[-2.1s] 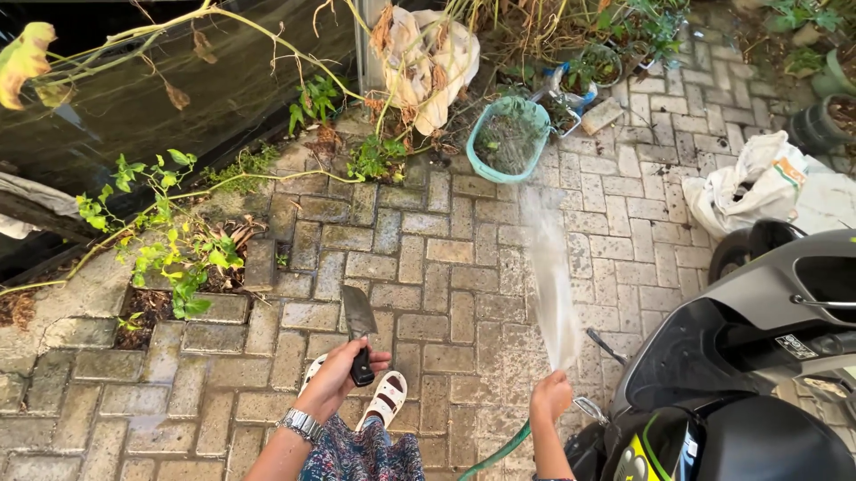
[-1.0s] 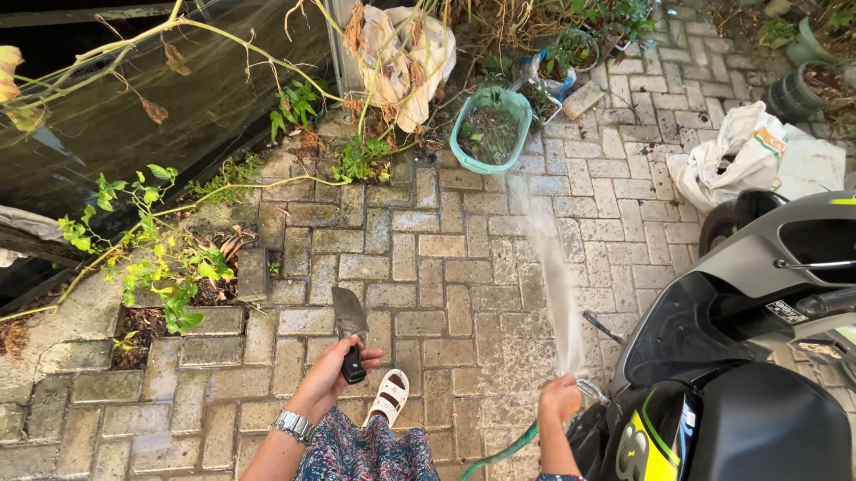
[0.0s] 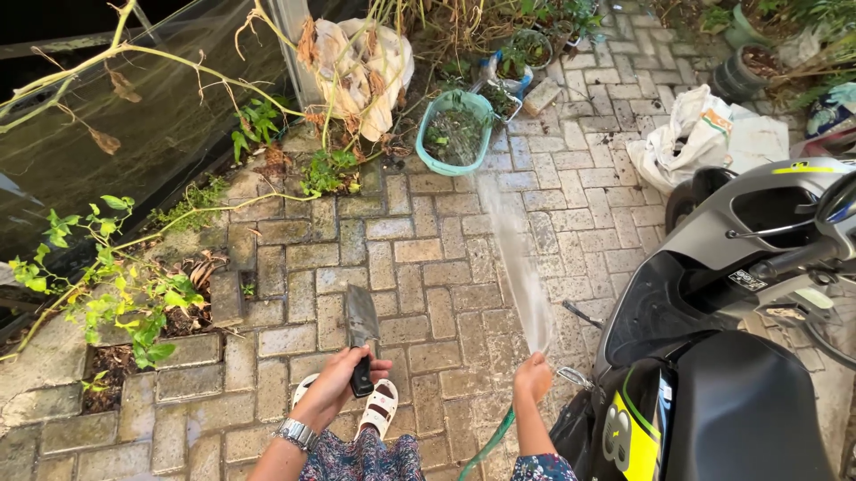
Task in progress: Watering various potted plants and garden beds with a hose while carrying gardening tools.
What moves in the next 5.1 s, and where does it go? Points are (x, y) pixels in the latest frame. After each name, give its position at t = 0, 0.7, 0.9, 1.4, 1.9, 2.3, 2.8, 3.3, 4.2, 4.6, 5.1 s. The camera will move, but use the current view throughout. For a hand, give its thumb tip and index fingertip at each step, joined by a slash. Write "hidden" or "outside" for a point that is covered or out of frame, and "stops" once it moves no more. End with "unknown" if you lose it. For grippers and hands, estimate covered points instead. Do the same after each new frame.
black-handled cleaver knife: (361, 335) (362, 342) (360, 342) (359, 343) (360, 341) (362, 340) (362, 339) (362, 343) (354, 348) (331, 323) (325, 282)
green garden hose: (495, 438) (500, 437) (502, 435) (497, 440) (496, 440) (500, 438) (507, 432) (506, 420) (479, 404) (454, 361) (452, 297)
left hand: (362, 348)/(369, 354) (362, 350)/(369, 359) (360, 351)/(368, 360) (360, 351)/(369, 362) (360, 349)/(369, 359) (363, 347)/(372, 358) (362, 347)/(370, 356) (362, 351)/(371, 360) (351, 356)/(364, 362) (329, 331)/(342, 341) (321, 291)/(333, 298)
right hand: (540, 351)/(534, 365) (551, 355)/(538, 369) (553, 357)/(541, 369) (548, 350)/(536, 365) (543, 352)/(533, 364) (544, 356)/(535, 368) (559, 358)/(544, 372) (559, 350)/(541, 356) (533, 335)/(522, 343) (506, 286)/(499, 295) (506, 234)/(502, 236)

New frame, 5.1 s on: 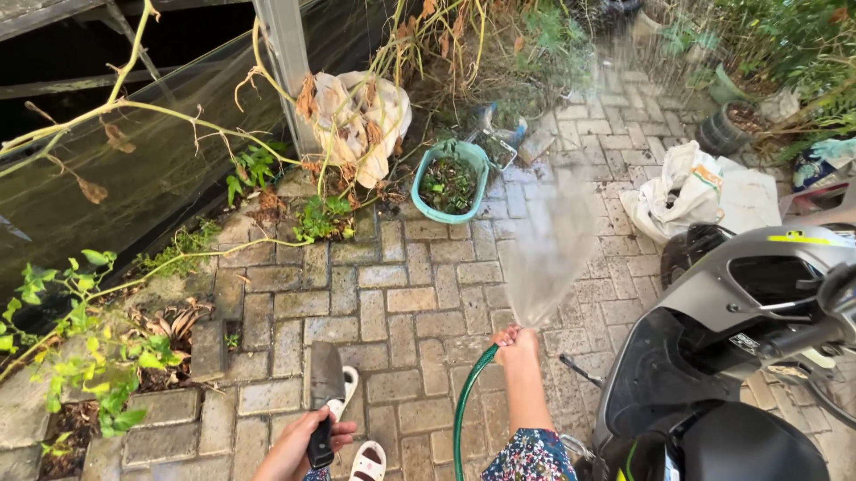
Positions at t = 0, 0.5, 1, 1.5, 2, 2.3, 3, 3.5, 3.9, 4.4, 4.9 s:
black-handled cleaver knife: (325, 397) (334, 361) (343, 335) (329, 330) (370, 337) (378, 348) (360, 354) (358, 351) (369, 338) (397, 329) (405, 333)
green garden hose: (463, 398) (484, 401) (503, 373) (476, 393) (476, 404) (475, 412) (463, 416) (458, 428) (453, 438) stops
left hand: (320, 410)/(333, 416) (334, 373)/(341, 382) (341, 346)/(349, 356) (329, 339)/(338, 351) (365, 350)/(376, 364) (374, 358)/(385, 371) (357, 365)/(370, 378) (354, 361)/(366, 373) (370, 351)/(379, 364) (401, 348)/(414, 358) (405, 349)/(418, 357)
right hand: (519, 326)/(516, 330) (525, 340)/(522, 343) (539, 301)/(532, 307) (519, 337)/(510, 340) (525, 341)/(508, 344) (523, 351)/(505, 356) (497, 352)/(482, 359) (494, 366)/(479, 374) (491, 380)/(474, 386) (490, 384)/(476, 390) (495, 386)/(480, 390)

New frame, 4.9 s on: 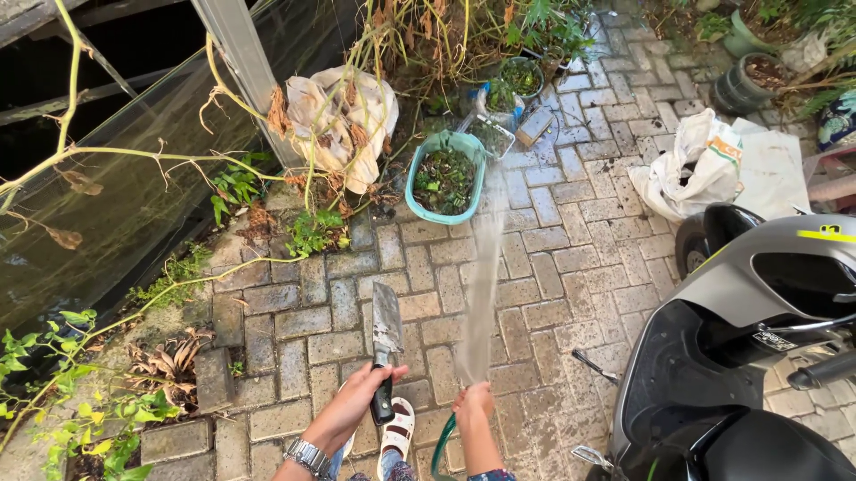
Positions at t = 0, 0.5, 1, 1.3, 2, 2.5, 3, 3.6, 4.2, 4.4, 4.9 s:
black-handled cleaver knife: (385, 346) (383, 338) (375, 334) (366, 335) (363, 342) stops
green garden hose: (441, 442) (444, 448) (449, 443) (445, 452) (433, 462) (431, 464) (440, 463) (441, 462) (435, 465) stops
left hand: (384, 365)/(400, 371) (386, 359)/(398, 365) (379, 350)/(394, 353) (369, 354)/(382, 360) (363, 358)/(375, 364) (363, 358)/(377, 364) (368, 358)/(381, 364) (361, 361)/(374, 370) (363, 360)/(376, 368) stops
right hand: (485, 383)/(470, 388) (493, 385)/(474, 389) (493, 379)/(475, 384) (493, 390)/(471, 395) (470, 396)/(454, 403) (469, 399)/(452, 406) (479, 395)/(461, 402) (485, 401)/(466, 405) (476, 398)/(458, 403) stops

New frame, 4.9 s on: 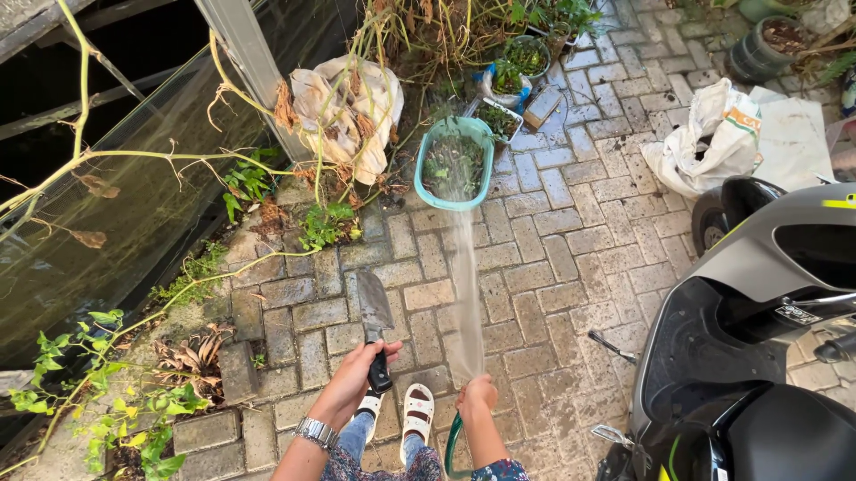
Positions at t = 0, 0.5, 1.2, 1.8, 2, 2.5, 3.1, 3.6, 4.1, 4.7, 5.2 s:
black-handled cleaver knife: (374, 326) (361, 323) (256, 275) (377, 285) (374, 283) (279, 244) (406, 281) (330, 307) (340, 313) stops
green garden hose: (451, 442) (458, 438) (459, 434) (460, 433) (459, 433) (458, 432) (460, 428) (463, 428) (459, 424) (464, 421) (473, 414)
left hand: (376, 342)/(389, 347) (362, 339)/(372, 346) (268, 298)/(282, 298) (374, 324)/(393, 314) (365, 325)/(380, 326) (298, 294)/(313, 288) (388, 327)/(401, 333) (331, 332)/(346, 333) stops
right hand: (489, 374)/(468, 384) (496, 373)/(477, 381) (499, 371)/(480, 378) (498, 369)/(479, 376) (498, 368)/(479, 375) (497, 368)/(476, 375) (498, 364)/(479, 371) (509, 365)/(488, 370) (498, 361)/(481, 368) (499, 366)/(479, 373) (513, 366)/(494, 372)

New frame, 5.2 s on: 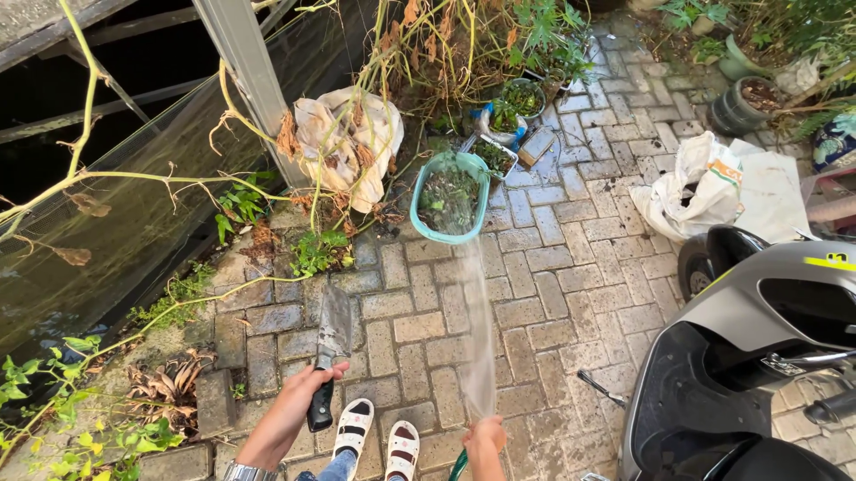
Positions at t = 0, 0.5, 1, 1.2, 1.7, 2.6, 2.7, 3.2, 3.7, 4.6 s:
black-handled cleaver knife: (330, 350) (335, 343) (360, 284) (374, 265) (437, 239) (470, 184) (467, 179) (449, 170) (465, 172) (472, 177)
green garden hose: (457, 465) (482, 439) (516, 355) (523, 319) (521, 307) (512, 276) (501, 259) (527, 248) (532, 250) (524, 254)
left hand: (326, 371)/(339, 379) (329, 358)/(343, 367) (359, 300)/(370, 307) (374, 280)/(385, 285) (437, 254)/(444, 262) (467, 192)/(471, 204) (464, 188)/(469, 199) (449, 178)/(456, 188) (466, 181)/(472, 191) (473, 189)/(479, 198)
right hand: (499, 415)/(479, 420) (531, 382)/(514, 387) (561, 292)/(542, 295) (567, 254)/(550, 258) (561, 261)/(547, 265) (543, 229)/(529, 234) (537, 210)/(524, 214) (571, 197)/(554, 199) (571, 207)/(556, 208) (559, 214)/(546, 217)

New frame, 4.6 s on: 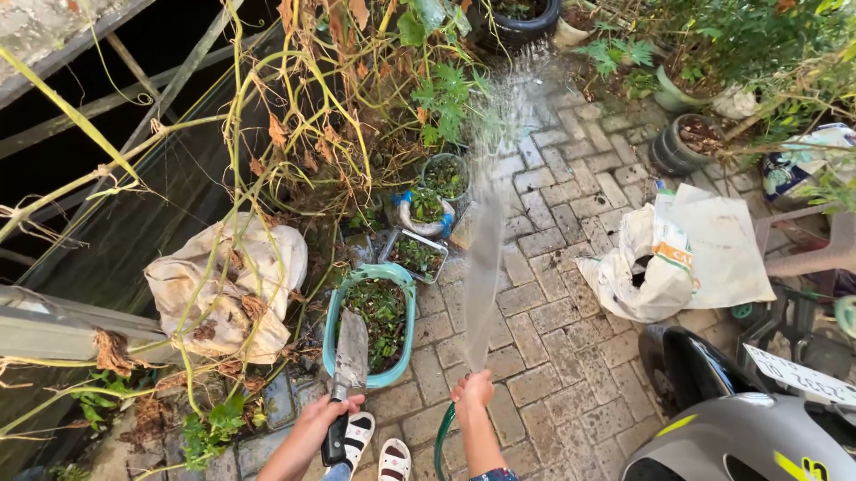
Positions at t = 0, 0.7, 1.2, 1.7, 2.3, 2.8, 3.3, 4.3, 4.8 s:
green garden hose: (441, 437) (448, 451) (450, 451) (446, 451) (441, 450) (444, 453) (441, 460) (477, 425) (482, 429)
left hand: (342, 406)/(356, 410) (348, 402)/(361, 407) (347, 401)/(357, 412) (345, 397)/(363, 401) (340, 398)/(359, 398) (343, 397)/(360, 400) (345, 396)/(363, 398) (354, 388)/(372, 396) (356, 388)/(375, 393)
right hand: (488, 370)/(470, 377) (497, 394)/(481, 397) (499, 397)/(483, 398) (489, 388)/(473, 397) (484, 385)/(467, 393) (492, 395)/(472, 399) (484, 398)/(465, 405) (544, 355)/(523, 358) (540, 353)/(520, 358)

